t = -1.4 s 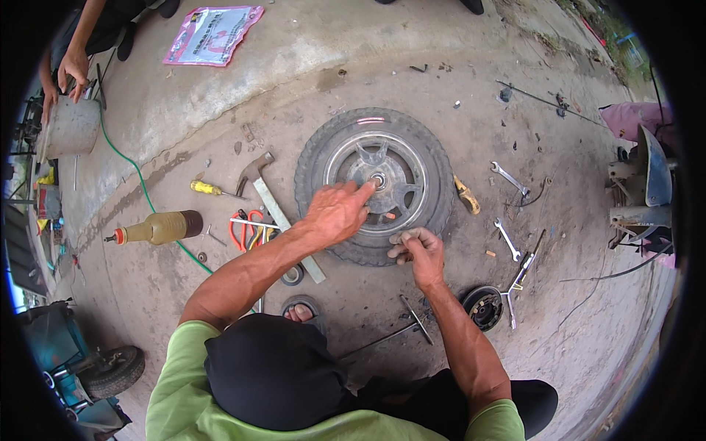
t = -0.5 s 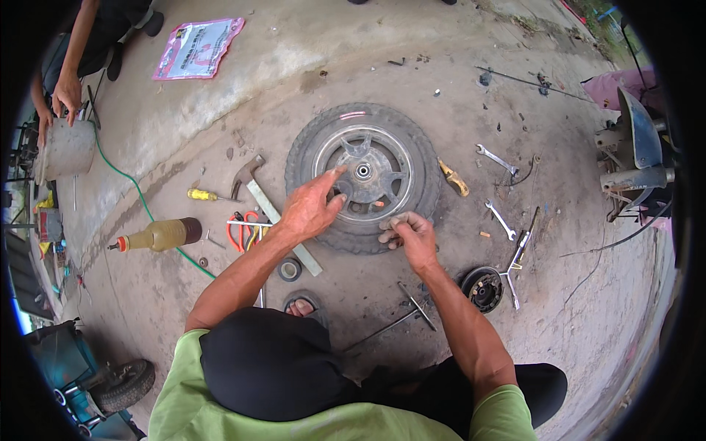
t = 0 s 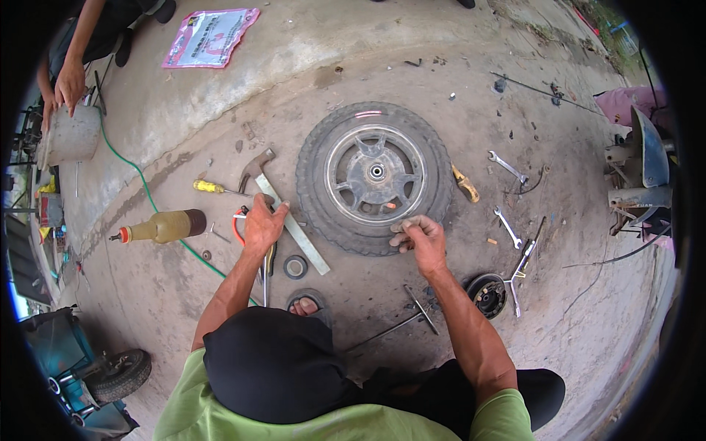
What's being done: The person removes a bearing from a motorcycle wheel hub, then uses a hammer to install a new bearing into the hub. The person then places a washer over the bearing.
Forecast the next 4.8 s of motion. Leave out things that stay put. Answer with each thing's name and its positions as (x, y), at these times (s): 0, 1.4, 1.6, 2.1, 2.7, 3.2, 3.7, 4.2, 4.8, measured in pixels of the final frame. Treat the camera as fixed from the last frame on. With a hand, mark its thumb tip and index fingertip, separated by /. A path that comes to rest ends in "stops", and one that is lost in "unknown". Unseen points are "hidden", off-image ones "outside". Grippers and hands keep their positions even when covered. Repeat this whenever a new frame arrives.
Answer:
claw hammer with pale handle: (279, 206) (313, 198) (334, 198) (335, 193) (338, 200) (281, 214) (284, 222) (269, 230) (269, 247)
left hand: (284, 206)/(268, 204) (328, 195)/(323, 196) (350, 190)/(343, 197) (352, 188)/(343, 194) (353, 192)/(342, 197) (290, 205)/(291, 212) (292, 212)/(290, 220) (269, 220)/(276, 227) (267, 241)/(275, 247)
right hand: (405, 223)/(400, 227) (402, 221)/(397, 227) (401, 222)/(397, 228) (401, 222)/(395, 228) (401, 221)/(396, 227) (449, 198)/(444, 201) (448, 204)/(449, 210) (437, 203)/(437, 211) (469, 190)/(476, 187)

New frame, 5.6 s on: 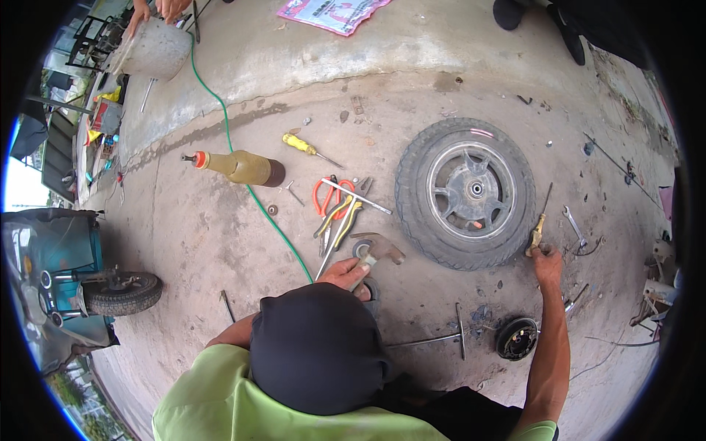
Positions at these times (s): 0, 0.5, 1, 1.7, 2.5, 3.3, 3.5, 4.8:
claw hammer with pale handle: (362, 268) (363, 274) (364, 267) (364, 267) (364, 267) (364, 267) (364, 267) (438, 208)
small dark metal bearing ring: (272, 209) (272, 209) (270, 211) (408, 183) (472, 186) stops
left hand: (365, 265)/(372, 274) (364, 280)/(355, 274) (274, 219)/(270, 208) (400, 192)/(402, 176) (468, 193)/(473, 178) (456, 197)/(458, 176) (385, 242)/(382, 229) (439, 215)/(421, 216)
right hand: (535, 247)/(540, 250) (526, 231)/(531, 231) (516, 227)/(528, 229) (505, 230)/(529, 231) stops

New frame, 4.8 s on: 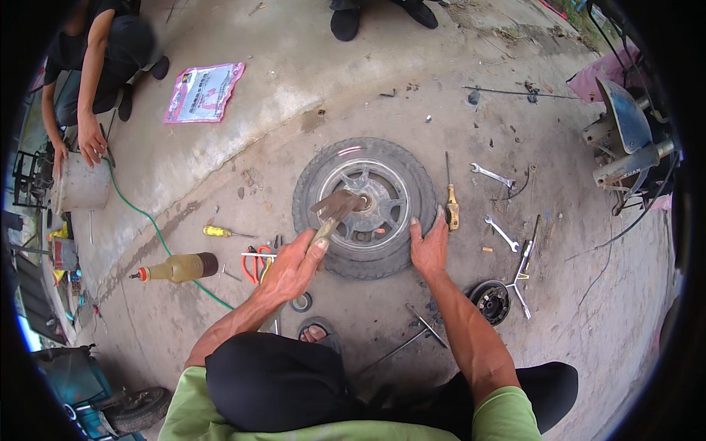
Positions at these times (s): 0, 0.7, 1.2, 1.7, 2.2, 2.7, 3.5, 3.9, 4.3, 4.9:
claw hammer with pale handle: (318, 240) (322, 221) (331, 227) (312, 267) (310, 313) (312, 318) (305, 320) (306, 319) (305, 317) (310, 315)
small dark metal bearing ring: (363, 202) (363, 202) (363, 202) (363, 202) (366, 202) (377, 191) (418, 203) (434, 206) (422, 204) (422, 208)
left hand: (323, 245)/(317, 251) (334, 217)/(325, 227) (338, 218)/(327, 228) (315, 265)/(319, 276) (317, 321)/(318, 321) (319, 323)/(323, 322) (310, 321)/(316, 330) (311, 334)/(299, 334) (310, 330)/(318, 331) (319, 332)/(322, 333)
right hand: (413, 223)/(442, 208) (414, 224)/(443, 210) (414, 224)/(442, 209) (415, 224)/(441, 209) (368, 211)/(374, 196) (378, 199)/(385, 187) (430, 196)/(418, 202) (442, 199)/(430, 205) (433, 195)/(422, 206) (424, 203)/(423, 211)

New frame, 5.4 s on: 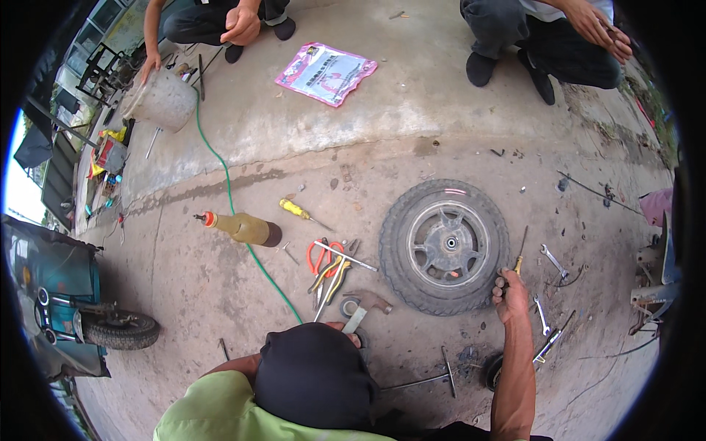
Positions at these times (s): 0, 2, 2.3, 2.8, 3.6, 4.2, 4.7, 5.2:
motorcycle wheel with tire: (446, 246) (387, 161) (381, 159) (383, 162) (440, 202) (447, 212) (452, 219) (450, 231)
left hand: (354, 338)/(354, 339) (376, 177)/(347, 126) (368, 164)/(340, 120) (372, 171)/(337, 130) (406, 246)/(395, 207) (420, 218)/(412, 198) (400, 300)/(405, 272) (406, 313)/(413, 282)
right hand: (505, 268)/(501, 272) (428, 275)/(427, 262) (418, 269)/(421, 254) (407, 219)/(416, 207) (436, 234)/(458, 214) (453, 256)/(471, 237) (479, 265)/(481, 259) (482, 281)/(479, 281)

